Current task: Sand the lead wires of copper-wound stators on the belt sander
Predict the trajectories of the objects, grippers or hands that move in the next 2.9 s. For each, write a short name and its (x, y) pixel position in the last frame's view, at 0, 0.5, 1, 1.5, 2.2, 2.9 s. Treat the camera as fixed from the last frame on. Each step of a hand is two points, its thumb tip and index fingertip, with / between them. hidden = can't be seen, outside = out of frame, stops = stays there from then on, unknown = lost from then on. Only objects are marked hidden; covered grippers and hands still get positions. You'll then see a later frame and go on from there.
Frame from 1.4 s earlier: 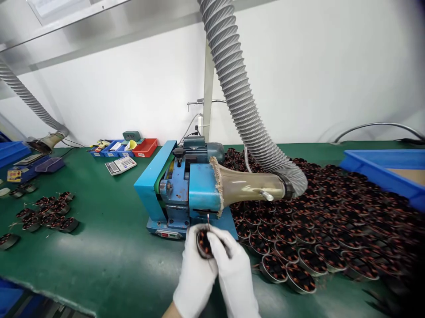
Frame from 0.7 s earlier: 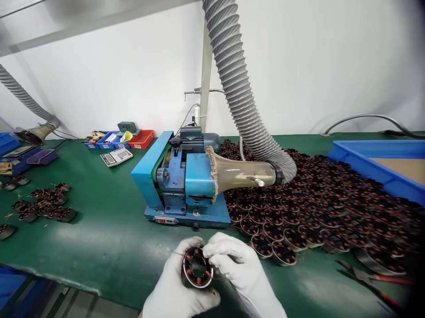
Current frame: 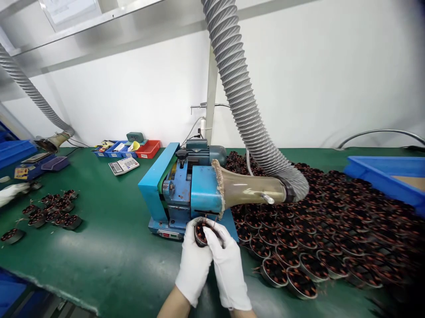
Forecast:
copper-wound stator: (203, 232) (206, 227) (210, 274) (201, 234) (204, 257) (182, 255)
left hand: (213, 237)/(205, 222) (214, 232)/(207, 217) (223, 283)/(213, 257) (211, 237)/(201, 221) (220, 262)/(205, 237) (197, 272)/(185, 240)
right hand: (206, 228)/(203, 221) (208, 224)/(205, 219) (216, 242)/(212, 238) (204, 230)/(201, 222) (213, 252)/(207, 243) (193, 253)/(190, 239)

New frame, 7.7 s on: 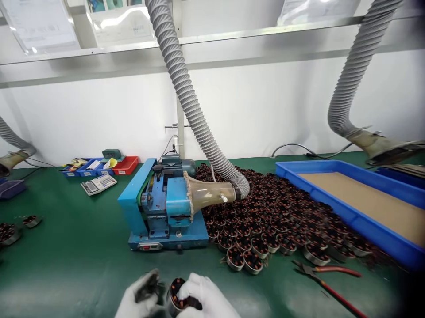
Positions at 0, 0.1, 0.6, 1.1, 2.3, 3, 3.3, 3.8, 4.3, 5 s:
copper-wound stator: (179, 296) (175, 309) (193, 314) (185, 275) (184, 270) (180, 252) (180, 233) (181, 230) (183, 264) (185, 261)
left hand: (162, 301)/(160, 278) outside/(172, 283) outside/(194, 285) (194, 286)/(181, 255) (194, 284)/(182, 250) (189, 256)/(177, 239) (187, 233)/(181, 224) (187, 232)/(183, 220) (188, 271)/(179, 240) (196, 274)/(186, 243)
right hand: outside/(176, 306) outside (204, 271)/(198, 268) (196, 261)/(193, 252) (195, 235)/(199, 255) (188, 230)/(186, 226) (181, 224)/(178, 223) (183, 223)/(179, 221) (186, 256)/(183, 244) (193, 245)/(189, 239)

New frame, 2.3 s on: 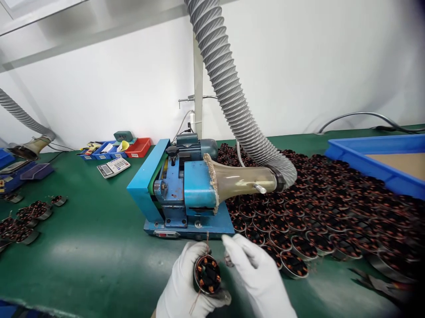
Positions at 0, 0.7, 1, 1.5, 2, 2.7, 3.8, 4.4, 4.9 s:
copper-wound stator: (208, 274) (206, 249) (204, 225) (203, 225) (203, 265) (223, 267) (203, 221) (179, 260) (121, 262)
left hand: (222, 293)/(205, 250) (212, 255)/(198, 234) (210, 228)/(202, 217) (209, 227)/(204, 213) (213, 275)/(201, 238) (224, 283)/(210, 243) (210, 230)/(204, 212) (169, 260)/(185, 243) (127, 263)/(121, 250)
right hand: (224, 239)/(228, 262) (212, 229)/(209, 222) (202, 219)/(198, 216) (205, 217)/(200, 214) (211, 261)/(206, 245) (222, 251)/(215, 241) (206, 215)/(202, 214) (216, 261)/(206, 250) (250, 285)/(242, 281)

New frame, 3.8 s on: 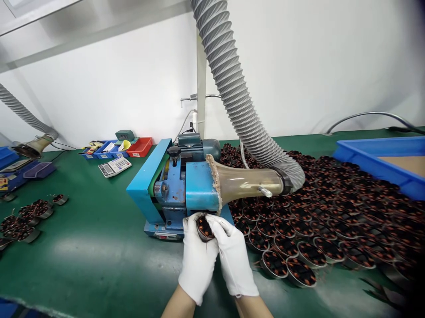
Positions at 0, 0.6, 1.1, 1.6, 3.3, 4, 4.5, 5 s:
copper-wound stator: (205, 228) (179, 270) (119, 266) hidden (48, 219) stops
copper-wound stator: (275, 264) (275, 264) (275, 264) (245, 278) (203, 238) (208, 263) (206, 276) hidden
left hand: (212, 234)/(206, 215) (169, 266)/(185, 247) (126, 265)/(120, 251) unknown
right hand: (207, 219)/(203, 218) (218, 268)/(207, 256) (254, 293)/(245, 288) (246, 288)/(241, 284) (209, 229)/(203, 225) (215, 251)/(209, 243) (224, 290)/(217, 277) (235, 264)/(233, 249)

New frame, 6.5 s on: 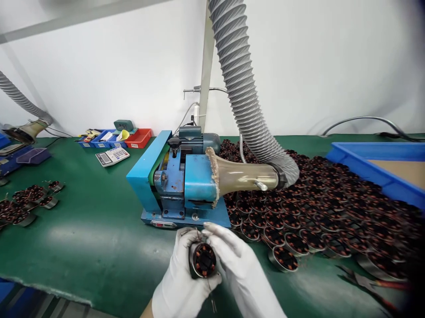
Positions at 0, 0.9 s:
copper-wound stator: (203, 260) (201, 217)
left hand: (212, 271)/(202, 237) (208, 222)/(203, 206)
right hand: (214, 233)/(208, 230) (206, 211)/(201, 207)

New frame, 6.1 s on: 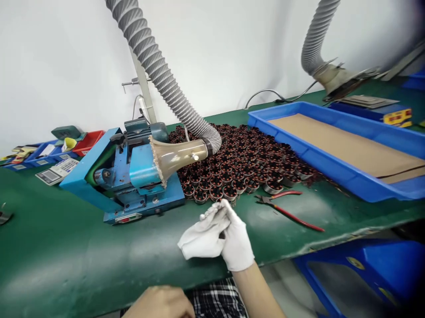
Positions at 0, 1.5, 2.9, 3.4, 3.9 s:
copper-wound stator: hidden (223, 206) (160, 229) (155, 200) (155, 213)
left hand: (192, 294)/(197, 291) (168, 236)/(172, 225) (167, 232)/(156, 214) (163, 200)/(153, 191) (164, 210)/(153, 199)

